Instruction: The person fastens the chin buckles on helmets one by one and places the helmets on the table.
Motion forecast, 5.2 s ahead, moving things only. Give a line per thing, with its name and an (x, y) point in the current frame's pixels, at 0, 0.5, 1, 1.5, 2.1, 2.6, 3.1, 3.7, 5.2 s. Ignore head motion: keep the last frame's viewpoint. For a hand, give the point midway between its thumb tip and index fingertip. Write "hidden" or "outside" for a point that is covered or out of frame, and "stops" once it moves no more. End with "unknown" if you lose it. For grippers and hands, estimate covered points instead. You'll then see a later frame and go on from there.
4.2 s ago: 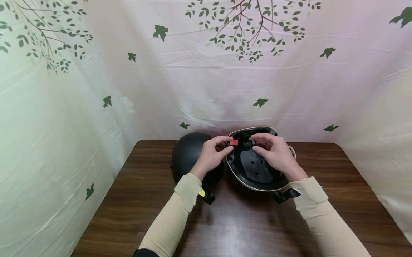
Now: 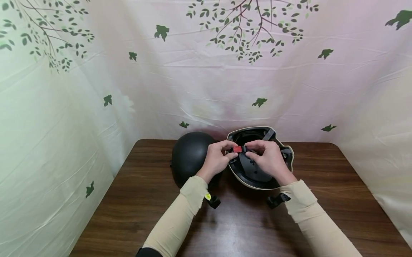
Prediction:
left hand: (241, 151) (243, 150) (243, 150) (244, 150) (240, 153) (240, 162) (237, 163) (234, 167) (242, 172)
right hand: (249, 150) (249, 150) (249, 151) (251, 151) (253, 150) (266, 147) (286, 147) (289, 149) (289, 145)

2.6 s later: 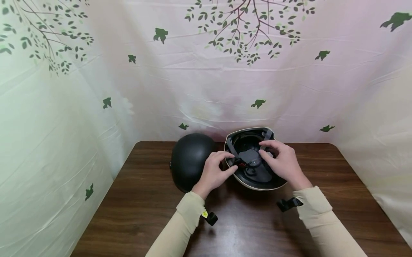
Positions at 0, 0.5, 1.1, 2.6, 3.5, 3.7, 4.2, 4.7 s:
left hand: (239, 163) (236, 164) (234, 168) (241, 174) (243, 169) (254, 158) (277, 145) (286, 144)
right hand: (265, 148) (284, 148) (288, 150) (288, 146) (280, 148) (280, 149) (281, 149) (284, 149)

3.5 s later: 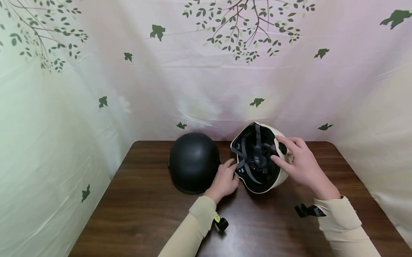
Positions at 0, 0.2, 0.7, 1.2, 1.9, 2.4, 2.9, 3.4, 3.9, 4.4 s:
left hand: (242, 169) (253, 158) (277, 144) (285, 144) (275, 140) (262, 135) (253, 135) (249, 135) (243, 137) (240, 142)

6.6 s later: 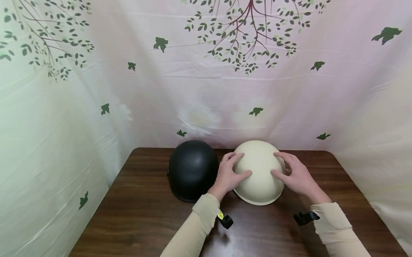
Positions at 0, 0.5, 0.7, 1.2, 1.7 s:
left hand: (251, 163) (247, 163) (239, 159) (208, 154) (193, 166)
right hand: (277, 163) (273, 164) (271, 164) (270, 163) (267, 164)

